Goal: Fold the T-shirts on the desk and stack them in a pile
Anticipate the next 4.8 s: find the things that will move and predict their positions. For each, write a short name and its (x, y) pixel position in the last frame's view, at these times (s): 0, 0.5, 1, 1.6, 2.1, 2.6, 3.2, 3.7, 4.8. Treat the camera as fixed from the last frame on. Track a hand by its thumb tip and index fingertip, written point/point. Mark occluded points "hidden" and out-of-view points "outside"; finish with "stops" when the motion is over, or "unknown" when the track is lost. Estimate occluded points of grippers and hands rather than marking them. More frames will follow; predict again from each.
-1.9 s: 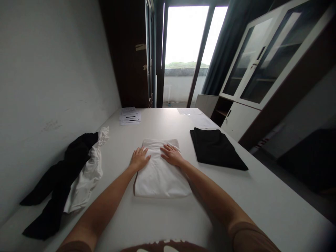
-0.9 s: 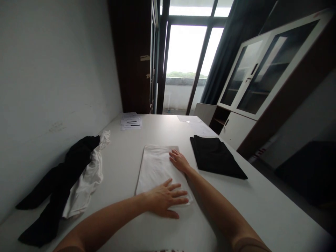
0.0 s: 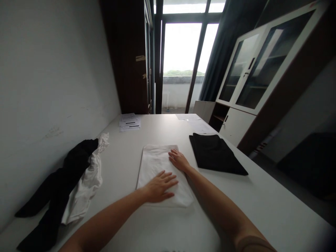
left hand: (174, 196)/(179, 184) (167, 202)/(173, 187) (174, 221)/(182, 201) (152, 171)/(153, 163) (146, 165)/(146, 158) (162, 156)/(161, 150) (152, 153)/(150, 147) (147, 158)/(146, 151) (153, 163)/(152, 155)
right hand: (170, 158)/(168, 153) (170, 158)/(168, 154) (170, 158)/(168, 154) (169, 158)/(168, 154) (169, 158)/(168, 154) (170, 158)/(168, 155) (165, 161)/(162, 156) (165, 157)/(166, 150) (166, 157)/(164, 153)

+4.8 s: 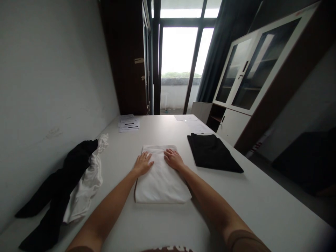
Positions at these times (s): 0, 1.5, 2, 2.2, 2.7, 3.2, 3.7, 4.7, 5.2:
folded white T-shirt: (161, 172) (140, 157) (139, 155) stops
left hand: (153, 162)/(152, 154) (131, 154)/(132, 153) (152, 163)/(152, 156) (159, 172)/(160, 161) stops
right hand: (165, 156)/(164, 152) (154, 167)/(151, 160) (161, 159)/(161, 153) (164, 157)/(163, 155) (165, 157)/(164, 157) (164, 158)/(165, 158) (164, 158)/(162, 154) (168, 157)/(166, 157) (171, 161)/(172, 162)

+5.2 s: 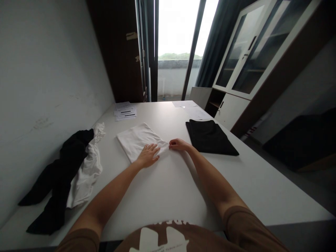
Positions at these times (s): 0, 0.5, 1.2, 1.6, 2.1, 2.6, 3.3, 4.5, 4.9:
left hand: (158, 157)/(160, 149) (156, 152)/(160, 148) (154, 148)/(158, 147) (155, 149)/(158, 148) (158, 157)/(160, 148) (158, 156)/(160, 149) (159, 158)/(162, 148) (160, 160)/(164, 150) (161, 161)/(165, 153)
right hand: (170, 148)/(171, 148) (170, 147)/(169, 147) (167, 143)/(169, 145) (168, 147)/(168, 146) (170, 145)/(169, 145) (169, 146)/(169, 146) (168, 145)/(171, 147) (168, 146)/(173, 149) (160, 139)/(157, 136)

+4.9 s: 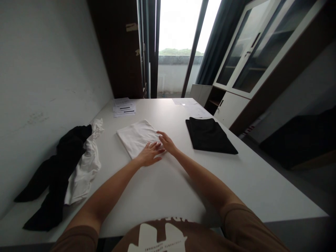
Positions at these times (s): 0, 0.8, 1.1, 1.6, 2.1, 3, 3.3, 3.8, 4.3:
left hand: (161, 158)/(165, 150) (145, 161)/(151, 155) (129, 156)/(128, 160) (136, 155)/(137, 151) (142, 161)/(141, 158) (139, 165)/(145, 159) (142, 160)/(141, 158) (143, 163)/(143, 162) (137, 166)/(141, 161)
right hand: (160, 136)/(157, 133) (164, 146)/(162, 140) (161, 154)/(156, 147) (155, 158)/(151, 151) stops

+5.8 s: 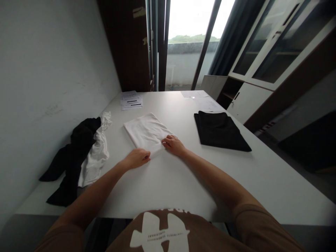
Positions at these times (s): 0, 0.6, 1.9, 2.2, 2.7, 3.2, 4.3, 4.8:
left hand: (149, 160)/(146, 161) (151, 157)/(150, 156) (148, 154)/(147, 155) (144, 155)/(144, 156) (160, 153)/(157, 154) (158, 151)/(155, 155) (159, 152)/(158, 154) (159, 154)/(159, 154)
right hand: (164, 143)/(162, 143) (179, 139)/(177, 138) (168, 145)/(169, 146) (166, 150)/(169, 150) (161, 149)/(163, 150) (162, 148)/(163, 149) (165, 149)/(164, 148) (168, 151)/(166, 150)

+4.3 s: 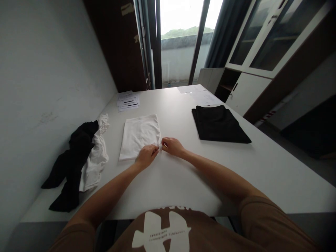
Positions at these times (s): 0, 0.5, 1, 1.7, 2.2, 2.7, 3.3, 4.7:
left hand: (158, 151)/(157, 153) (158, 153)/(158, 153) (158, 152)/(158, 153) (159, 155)/(161, 146) (164, 166)/(170, 156) (151, 148)/(153, 143) (137, 142)/(135, 136) (131, 127)/(129, 122)
right hand: (164, 147)/(163, 147) (167, 149)/(165, 148) (165, 149)/(166, 150) (162, 147)/(169, 150) (167, 140)/(167, 141) (160, 145)/(156, 137) (155, 148)/(152, 140) unknown

